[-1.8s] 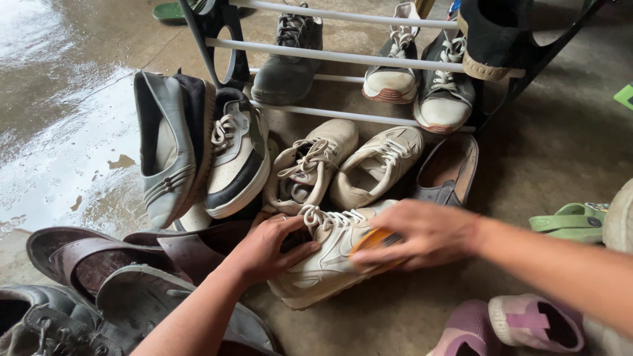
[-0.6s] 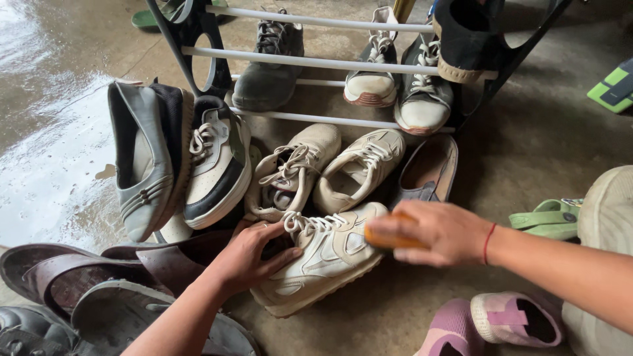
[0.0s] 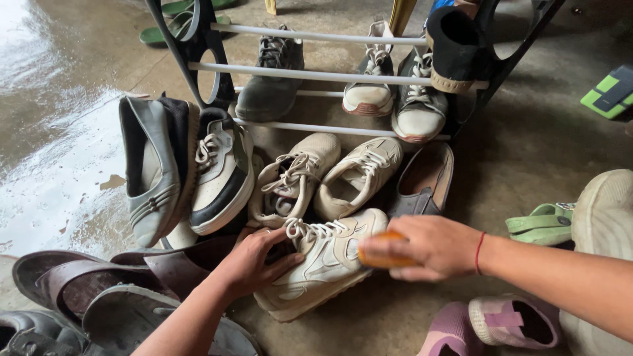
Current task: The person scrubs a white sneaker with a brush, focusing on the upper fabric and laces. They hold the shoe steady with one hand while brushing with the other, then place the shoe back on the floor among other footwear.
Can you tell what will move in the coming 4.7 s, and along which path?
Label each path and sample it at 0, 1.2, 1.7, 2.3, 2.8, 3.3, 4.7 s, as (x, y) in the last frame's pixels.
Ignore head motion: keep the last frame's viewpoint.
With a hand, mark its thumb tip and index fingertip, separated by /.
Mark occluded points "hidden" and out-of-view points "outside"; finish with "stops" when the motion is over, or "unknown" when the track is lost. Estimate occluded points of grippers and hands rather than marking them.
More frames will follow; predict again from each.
white lace-up sneaker: (320, 262) (326, 275) (328, 269) (327, 269) (326, 278) (320, 275) (330, 248)
orange wooden shoe brush: (388, 250) (406, 234) (360, 319) (337, 305) (380, 258) (372, 260) (307, 302)
left hand: (302, 259)/(299, 239) (310, 258)/(307, 247) (304, 259)/(279, 253) (303, 263)/(286, 262) (309, 266)/(295, 266) (301, 274)/(298, 261) (293, 270)/(291, 271)
right hand: (399, 276)/(363, 244) (410, 256)/(379, 216) (383, 326)/(337, 290) (353, 318)/(304, 311) (401, 272)/(356, 244) (396, 268)/(350, 253) (323, 300)/(278, 311)

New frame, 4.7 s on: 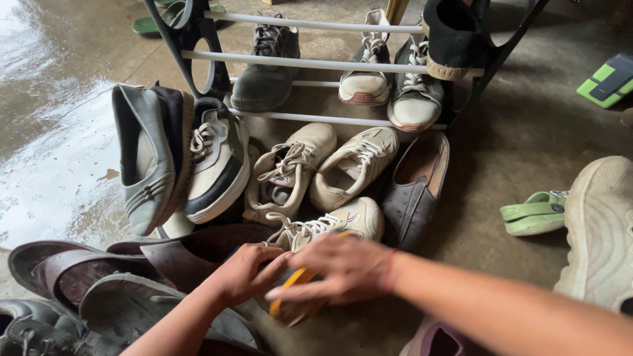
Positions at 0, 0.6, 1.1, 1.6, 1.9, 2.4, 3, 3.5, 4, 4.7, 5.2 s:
white lace-up sneaker: (324, 237) (324, 241) (313, 257) (321, 238) (316, 256) (320, 232) (319, 252) (328, 270) (325, 262) (301, 303) (328, 306)
orange wooden shoe brush: (302, 289) (271, 307) (393, 209) (295, 290) (377, 224) (300, 288) (307, 317) (379, 288) (399, 202) (330, 272) (326, 252)
left hand: (288, 259)/(286, 261) (285, 260)/(290, 258) (290, 254)/(283, 267) (291, 264)/(291, 260) (293, 254)/(291, 262) (287, 263)/(289, 259) (292, 262)/(286, 272) (324, 285)/(325, 274) (319, 280)/(312, 270) (287, 320)/(294, 307) (303, 296)/(297, 308)
right hand: (317, 288)/(272, 298) (289, 312)/(244, 312) (408, 229)/(368, 200) (316, 297)/(276, 286) (382, 245)/(365, 200) (316, 310)/(299, 264) (314, 345)/(302, 294) (398, 311)/(365, 262) (393, 227)/(382, 174) (330, 301)/(301, 246) (322, 272)/(307, 222)

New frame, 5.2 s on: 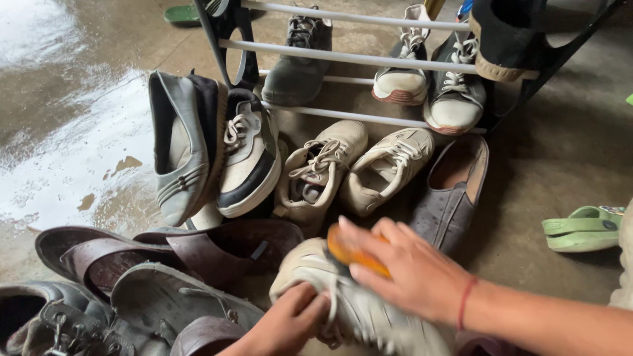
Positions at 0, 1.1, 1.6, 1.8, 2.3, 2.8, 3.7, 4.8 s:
white lace-up sneaker: (356, 309) (349, 276) (348, 279) (356, 302) (350, 259) (342, 240) (357, 267) (352, 257)
orange wooden shoe brush: (362, 254) (361, 306) (376, 341) (352, 238) (364, 300) (353, 292) hidden (357, 296)
left hand: (330, 296)/(323, 308) (330, 256)/(322, 260) (330, 255)/(323, 258) (329, 255)/(319, 256) (337, 276)/(328, 238) (332, 284)/(321, 247) (323, 269)/(320, 236) (326, 291)/(329, 208)
right hand: (358, 275)/(342, 221) (390, 309)/(341, 283) (401, 343)/(348, 305) (369, 258)/(333, 224) (412, 349)/outside (374, 298)/(338, 315) unknown

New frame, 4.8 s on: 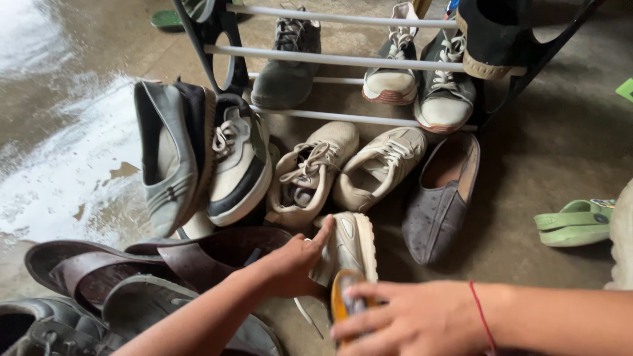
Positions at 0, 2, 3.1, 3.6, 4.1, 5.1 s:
white lace-up sneaker: (348, 265) (349, 280) (338, 298) (353, 304) (347, 301) (342, 314)
orange wooden shoe brush: (352, 309) hidden (366, 326) (370, 255) (383, 326) (350, 282)
left hand: (323, 301)/(325, 215) (328, 309)/(322, 218) (329, 316)/(319, 221) stops

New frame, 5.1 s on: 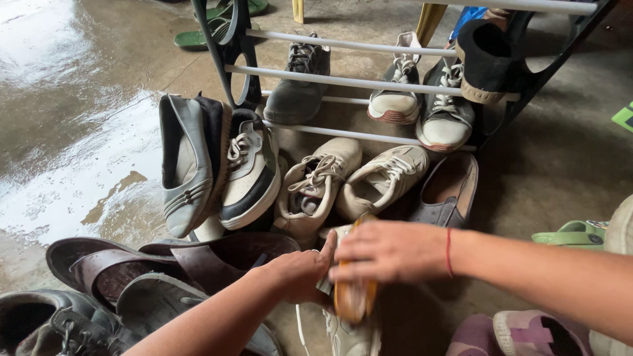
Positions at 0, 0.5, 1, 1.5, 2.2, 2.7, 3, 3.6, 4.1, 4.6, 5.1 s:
white lace-up sneaker: (346, 314) (353, 306) (355, 286) (349, 267) (351, 277) (351, 304) (354, 295) (356, 292) (354, 296) (352, 294) (360, 296)
orange wooden shoe brush: (355, 279) (369, 273) (360, 321) (364, 326) (366, 334) (371, 272) (376, 264) (385, 248) (392, 236) (401, 333) (411, 299)
right hand: (369, 273)/(332, 278) (379, 260)/(347, 272) outside (385, 335)/(352, 333) (385, 349)/outside (382, 255)/(354, 253) outside outside (406, 265)/(380, 207) (424, 350)/(388, 289) (430, 331)/(399, 262)

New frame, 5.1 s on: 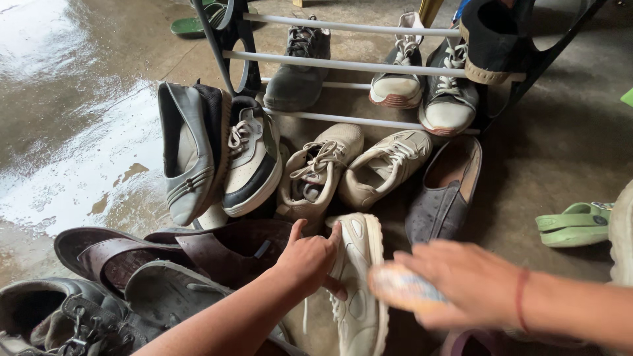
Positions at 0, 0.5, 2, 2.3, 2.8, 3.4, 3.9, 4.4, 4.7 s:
orange wooden shoe brush: (408, 289) (405, 237) (384, 230) (373, 309) (382, 316) (376, 320) (389, 215) (386, 291) (379, 244)
right hand: (428, 320)/(396, 253) (416, 263)/(396, 206) (386, 256)/(379, 202) (396, 334)/(355, 268) (401, 348)/(364, 279) (401, 344)/(356, 282) (393, 242)/(378, 189) (408, 314)/(369, 256) (389, 270)/(367, 219)

